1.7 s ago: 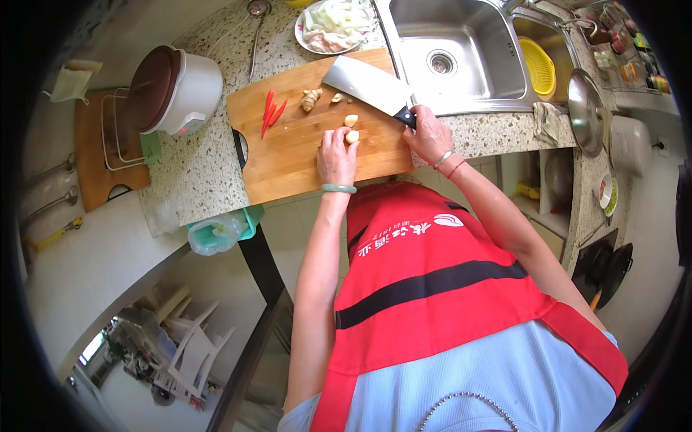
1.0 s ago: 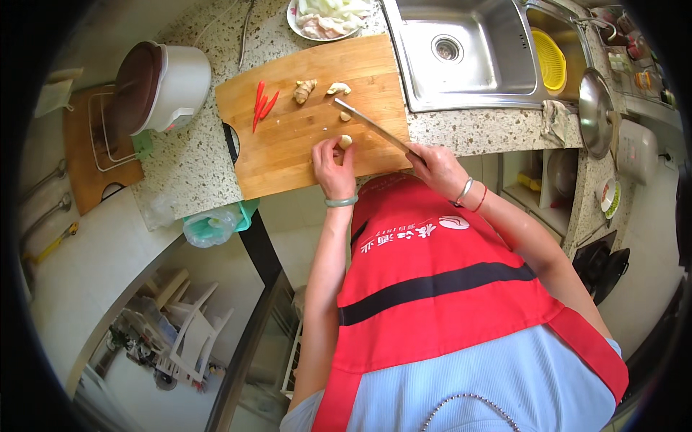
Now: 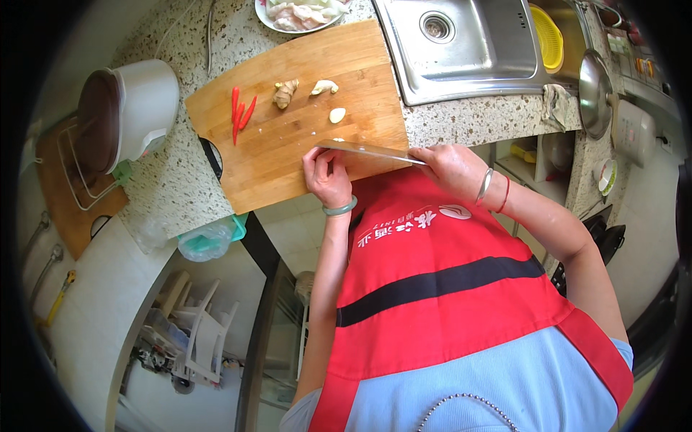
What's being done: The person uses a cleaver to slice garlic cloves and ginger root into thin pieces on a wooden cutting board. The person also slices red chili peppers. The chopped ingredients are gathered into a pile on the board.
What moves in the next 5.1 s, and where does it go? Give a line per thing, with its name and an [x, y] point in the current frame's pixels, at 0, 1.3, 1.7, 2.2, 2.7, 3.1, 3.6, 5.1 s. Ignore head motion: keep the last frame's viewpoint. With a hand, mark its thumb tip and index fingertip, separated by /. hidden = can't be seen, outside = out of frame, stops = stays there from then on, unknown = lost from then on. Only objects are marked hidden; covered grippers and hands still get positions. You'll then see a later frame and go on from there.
steel cleaver with black handle: [371, 152] [383, 126] [375, 143] [376, 155] [378, 158] [380, 159] [376, 164] [380, 139]
peeled garlic clove: [337, 114] hidden [344, 148] [342, 144] [341, 140] [339, 143] [337, 147] hidden
left hand: [337, 151]/[335, 151] [348, 155]/[356, 147] [348, 160]/[345, 152] [343, 153]/[338, 145] [340, 155]/[337, 147] [344, 157]/[341, 156] [340, 156]/[335, 160] [336, 127]/[329, 125]
right hand: [422, 164]/[420, 159] [425, 165]/[425, 164] [419, 172]/[415, 166] [421, 178]/[415, 167] [433, 181]/[421, 164] [431, 182]/[421, 169] [430, 187]/[420, 172] [403, 173]/[413, 183]

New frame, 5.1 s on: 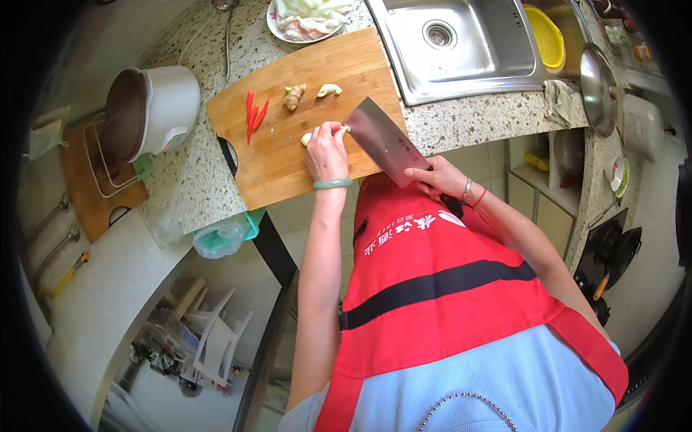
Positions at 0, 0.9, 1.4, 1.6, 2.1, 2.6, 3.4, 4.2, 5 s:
steel cleaver with black handle: [384, 140] [249, 220] [239, 231] [235, 221] [380, 118] [377, 135] [370, 136] stops
peeled garlic clove: hidden [329, 143] [329, 143] [329, 143] [337, 138] [350, 135] [354, 134] stops
small garlic end trimmings: [345, 129] [224, 225] [218, 237] hidden hidden hidden hidden hidden hidden
left hand: [342, 129]/[336, 127] [225, 220]/[221, 219] [226, 234]/[219, 232] [217, 235]/[204, 236] [343, 146]/[337, 133] [355, 138]/[348, 136] [359, 138]/[355, 141] [357, 139]/[353, 142] [356, 137]/[350, 136]
right hand: [407, 172]/[417, 182] [276, 234]/[295, 238] [259, 242]/[274, 241] [259, 237]/[275, 236] [403, 163]/[404, 171] [411, 161]/[412, 160] [410, 157]/[413, 158] [403, 154]/[406, 152] [417, 154]/[416, 149]

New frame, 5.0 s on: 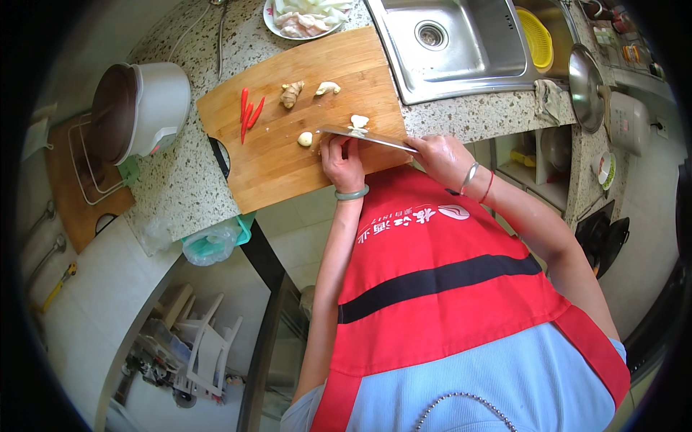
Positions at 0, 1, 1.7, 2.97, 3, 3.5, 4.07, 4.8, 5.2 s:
peeled garlic clove: [305, 138] [305, 138] [305, 138] [308, 137] [307, 138] [349, 143] [349, 140] stops
left hand: [353, 136]/[347, 135] [352, 135]/[349, 137] [353, 136]/[349, 138] [314, 138]/[304, 133] [308, 138]/[298, 133] [354, 141]/[349, 142] stops
right hand: [416, 153]/[414, 148] [404, 151]/[409, 152] [401, 150]/[406, 151] [402, 154]/[407, 155] [401, 155]/[407, 156] [412, 160]/[414, 158] [409, 161]/[412, 160] [409, 162]/[414, 163] [401, 160]/[405, 161]

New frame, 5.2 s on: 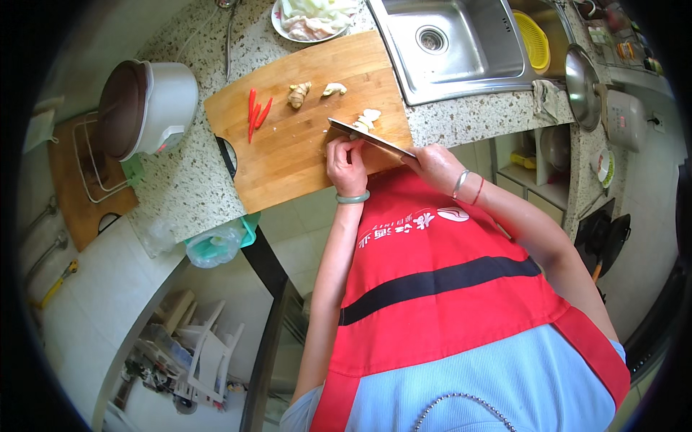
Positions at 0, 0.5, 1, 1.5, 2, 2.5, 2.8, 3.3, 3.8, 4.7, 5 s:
steel cleaver with black handle: [371, 138] [371, 134] [373, 135] [369, 134] [367, 137] [362, 141] [370, 151] [388, 153] [413, 118] [371, 127] [373, 129]
pile of sliced garlic: [368, 119] [368, 119] [368, 119] [368, 119] [368, 119] [368, 119] [368, 119] [370, 118] [371, 126] [358, 128] [355, 128]
left hand: [358, 142]/[354, 144] [359, 142]/[354, 145] [359, 141]/[353, 145] [358, 143]/[355, 143] [357, 144]/[354, 146] [355, 147]/[352, 146] [315, 155]/[309, 149] [367, 133]/[370, 126] [368, 145]/[374, 112] [358, 140]/[346, 124] [357, 136]/[345, 130]
right hand: [405, 159]/[408, 161] [404, 160]/[409, 161] [405, 162]/[411, 164] [405, 155]/[408, 155] [403, 160]/[408, 161] [402, 163]/[400, 156] [423, 161]/[412, 141] [431, 158]/[415, 136] [442, 161]/[437, 151] [407, 157]/[406, 152] [412, 157]/[415, 157]

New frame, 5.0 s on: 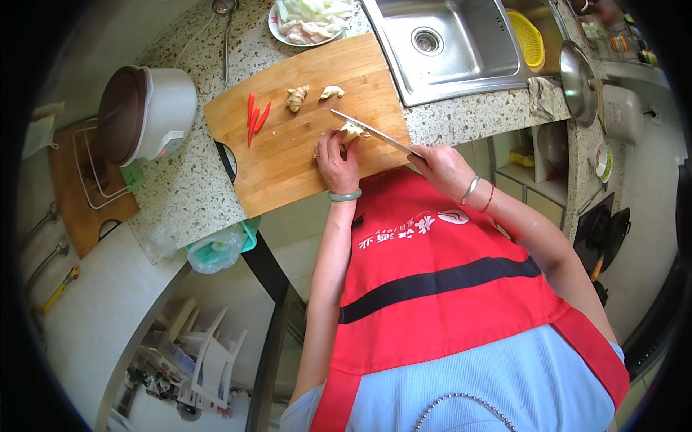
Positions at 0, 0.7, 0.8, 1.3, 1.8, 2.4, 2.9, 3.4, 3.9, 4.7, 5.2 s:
steel cleaver with black handle: [372, 131] [369, 130] [369, 131] [364, 134] [362, 138] [364, 137] [360, 134] [355, 134] [357, 142] stops
left hand: [355, 139]/[344, 132] [356, 138]/[346, 135] [355, 138]/[346, 135] [354, 138]/[349, 138] [352, 138]/[347, 140] [350, 140]/[346, 142] [349, 140]/[343, 142] [347, 143]/[345, 141] [346, 145]/[342, 147] [341, 145]/[337, 146] [341, 147]/[336, 150]
right hand: [411, 158]/[414, 158] [408, 154]/[416, 156] [407, 156]/[415, 160] [401, 156]/[408, 156] [400, 159]/[408, 160] [401, 161]/[411, 164] [398, 159]/[409, 162] [389, 159]/[395, 159] [394, 163]/[405, 164] [391, 162]/[399, 162] [394, 163]/[405, 164]

